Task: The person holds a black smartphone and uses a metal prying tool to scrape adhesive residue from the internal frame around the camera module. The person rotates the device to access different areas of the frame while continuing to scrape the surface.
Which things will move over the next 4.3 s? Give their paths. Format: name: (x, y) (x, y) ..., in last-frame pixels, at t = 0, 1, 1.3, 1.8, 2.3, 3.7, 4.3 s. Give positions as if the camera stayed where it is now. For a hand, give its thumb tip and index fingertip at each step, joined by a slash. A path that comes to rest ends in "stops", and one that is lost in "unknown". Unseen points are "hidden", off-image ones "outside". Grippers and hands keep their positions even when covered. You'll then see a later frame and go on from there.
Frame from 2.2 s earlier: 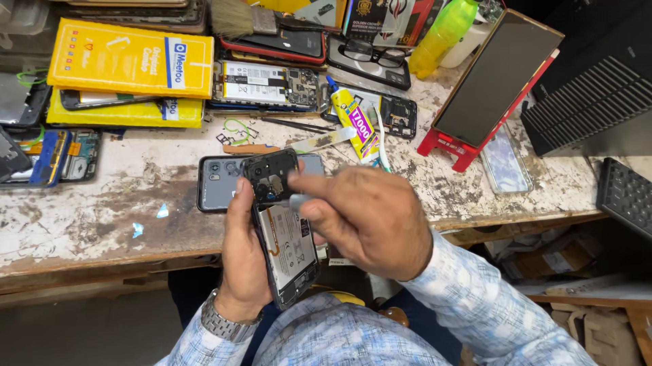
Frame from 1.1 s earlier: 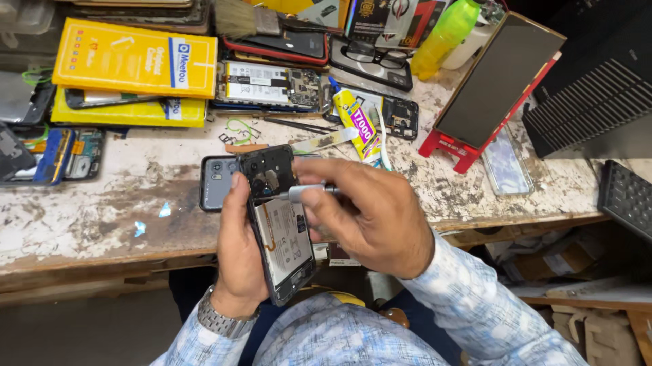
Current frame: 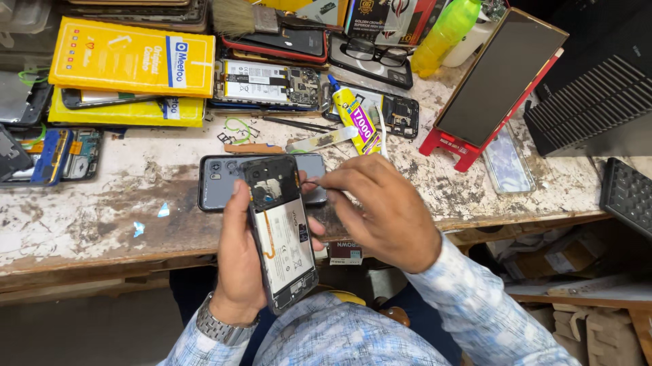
black smartphone with open back: (280, 232) (213, 163) (209, 165) (217, 163) (213, 159) (216, 154) (213, 153)
small grey screwdriver: (318, 182) (341, 197) (327, 202) (309, 203) (319, 191) (329, 186) (332, 186)
left hand: (234, 182)/(303, 175) (158, 170)/(251, 126) (154, 175)/(247, 128) (170, 175)/(254, 129) (162, 166)/(246, 123) (162, 152)/(245, 117) (164, 153)/(245, 118)
right hand: (333, 196)/(326, 179) (348, 202)/(351, 192) (330, 209)/(331, 199) (325, 218)/(318, 197) (325, 192)/(321, 164) (331, 185)/(331, 162) (335, 197)/(337, 182)

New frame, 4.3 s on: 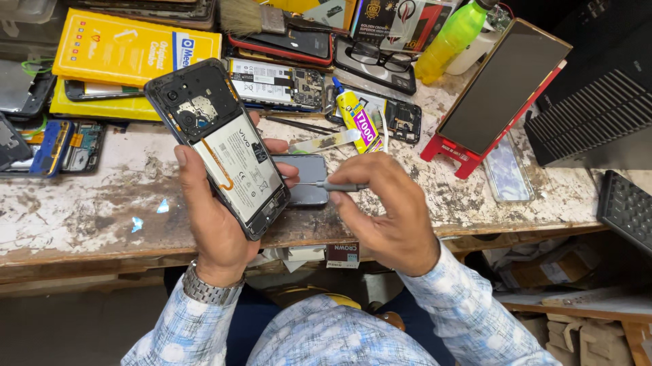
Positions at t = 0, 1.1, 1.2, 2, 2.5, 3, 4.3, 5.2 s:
black smartphone with open back: (218, 148) (226, 150) (227, 150) (230, 152) (225, 150) (224, 145) (261, 157) (237, 150)
small grey screwdriver: (334, 186) (329, 205) (329, 205) (324, 204) (330, 194) (326, 194) (323, 186) (321, 207)
left hand: (170, 147)/(251, 116) (177, 146)/(259, 118) (179, 145)/(261, 119) (181, 150)/(259, 120) (182, 149)/(260, 118) (173, 143)/(255, 112) (227, 147)/(288, 132) (187, 145)/(269, 119)
right hand: (337, 197)/(339, 182) (332, 218)/(335, 202) (332, 219)/(333, 203) (325, 214)/(322, 195) (333, 204)/(338, 180) (338, 191)/(331, 172) (338, 201)/(331, 188) (325, 219)/(326, 202)

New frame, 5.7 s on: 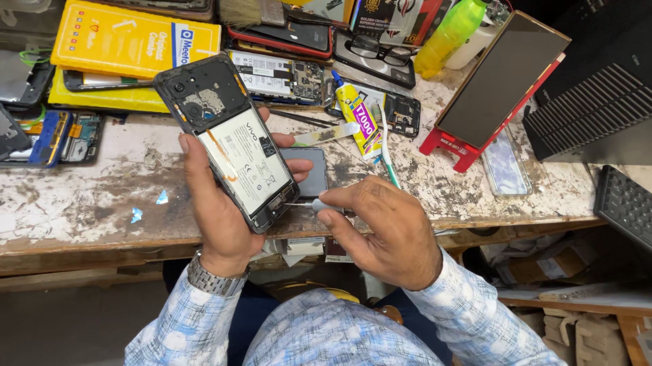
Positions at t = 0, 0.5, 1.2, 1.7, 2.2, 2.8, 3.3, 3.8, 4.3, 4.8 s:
black smartphone with open back: (227, 142) (228, 138) (223, 136) (225, 131) (227, 132) (219, 127) (251, 150) (247, 142) (241, 139) (241, 134)
small grey screwdriver: (322, 205) (318, 199) (318, 193) (321, 190) (320, 191) (314, 190) (320, 173) (330, 202) (314, 210) (307, 209)
left hand: (175, 138)/(261, 110) (177, 135)/(258, 106) (170, 124)/(248, 98) (175, 118)/(255, 96) (177, 122)/(257, 100) (170, 115)/(253, 99) (212, 140)/(279, 124) (205, 126)/(277, 117) (195, 128)/(272, 110) (192, 126)/(269, 107)
right hand: (325, 216)/(329, 198) (327, 199)/(319, 179) (323, 203)/(323, 169) (326, 194)/(329, 171) (329, 188)/(325, 167) (323, 201)/(317, 187) (338, 190)/(328, 177) (336, 213)/(334, 194) (323, 222)/(323, 205) (316, 225)/(307, 199)

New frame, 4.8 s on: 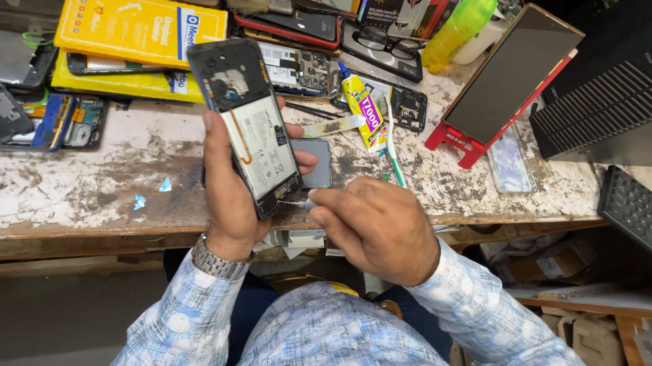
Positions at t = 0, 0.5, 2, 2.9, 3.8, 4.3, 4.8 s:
black smartphone with open back: (246, 127) (242, 128) (227, 129) (254, 135) (256, 131) stops
small grey screwdriver: (311, 204) (321, 197) (340, 171) (316, 214) (302, 209) (314, 195) (319, 197)
left hand: (197, 118)/(274, 101) (197, 118)/(272, 102) (184, 118)/(259, 104) (208, 118)/(284, 111) (217, 116)/(283, 109) stops
right hand: (319, 220)/(311, 194) (329, 207)/(329, 178) (355, 191)/(345, 182) (324, 227)/(322, 208) (313, 221)/(302, 197) (312, 213)/(315, 176) (324, 204)/(322, 170)

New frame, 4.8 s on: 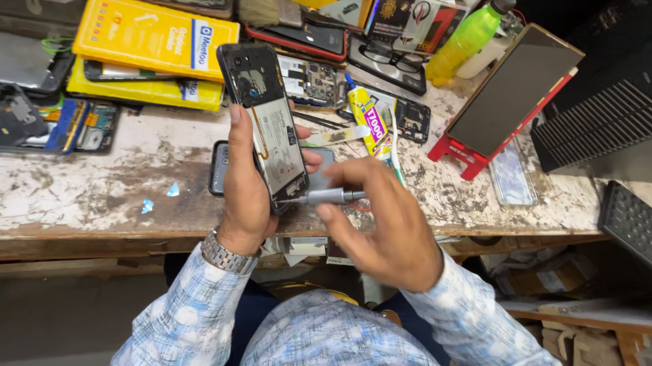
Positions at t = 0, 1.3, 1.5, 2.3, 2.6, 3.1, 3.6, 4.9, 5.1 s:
black smartphone with open back: (265, 126) (273, 136) (267, 134) (260, 129) (240, 144) (263, 100) (264, 90) (259, 100) (260, 98)
small grey screwdriver: (326, 196) (356, 179) (334, 207) (318, 210) hidden hidden hidden (328, 188) (329, 188)
left hand: (228, 114)/(290, 107) (240, 120)/(298, 116) (223, 115)/(293, 111) (221, 113)/(286, 105) (207, 138)/(258, 127) (232, 88)/(277, 96) (230, 62)/(277, 74) (224, 82)/(283, 82) (224, 82)/(284, 83)
right hand: (331, 204)/(330, 170) (367, 193)/(367, 176) (344, 214)/(346, 199) (329, 222)/(331, 205) (326, 237)/(315, 219) (320, 158)/(312, 145) (333, 157)/(322, 139) (337, 197)/(336, 178) (335, 196)/(333, 177)

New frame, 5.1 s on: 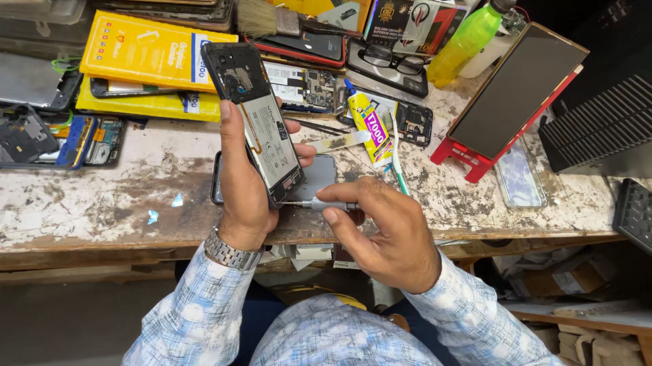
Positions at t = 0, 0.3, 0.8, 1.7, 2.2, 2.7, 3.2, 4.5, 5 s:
black smartphone with open back: (255, 122) (256, 121) (258, 121) (279, 158) (265, 175) (261, 206) (271, 229) (273, 220) (271, 212)
small grey screwdriver: (324, 204) (321, 204) (326, 196) (350, 186) (360, 182) (364, 189) hidden hidden hidden
flat metal prying tool: (340, 141) (340, 141) (340, 141) (340, 141) (340, 141) (312, 146) (339, 147) (303, 193) (304, 167)
left hand: (219, 110)/(278, 105) (220, 111)/(278, 105) (222, 109)/(281, 105) (252, 143)/(301, 140) (218, 157)/(281, 145) (250, 192)/(259, 159) (263, 204)/(272, 182) (282, 206)/(272, 187) (282, 190)/(276, 163)
right hand: (328, 214)/(326, 195) (329, 208)/(327, 191) (326, 208)/(331, 187) (358, 197)/(356, 185) (353, 182)/(363, 171) (324, 149)/(324, 144) (351, 160)/(344, 142) (315, 195)/(318, 195) (315, 178)/(313, 167)

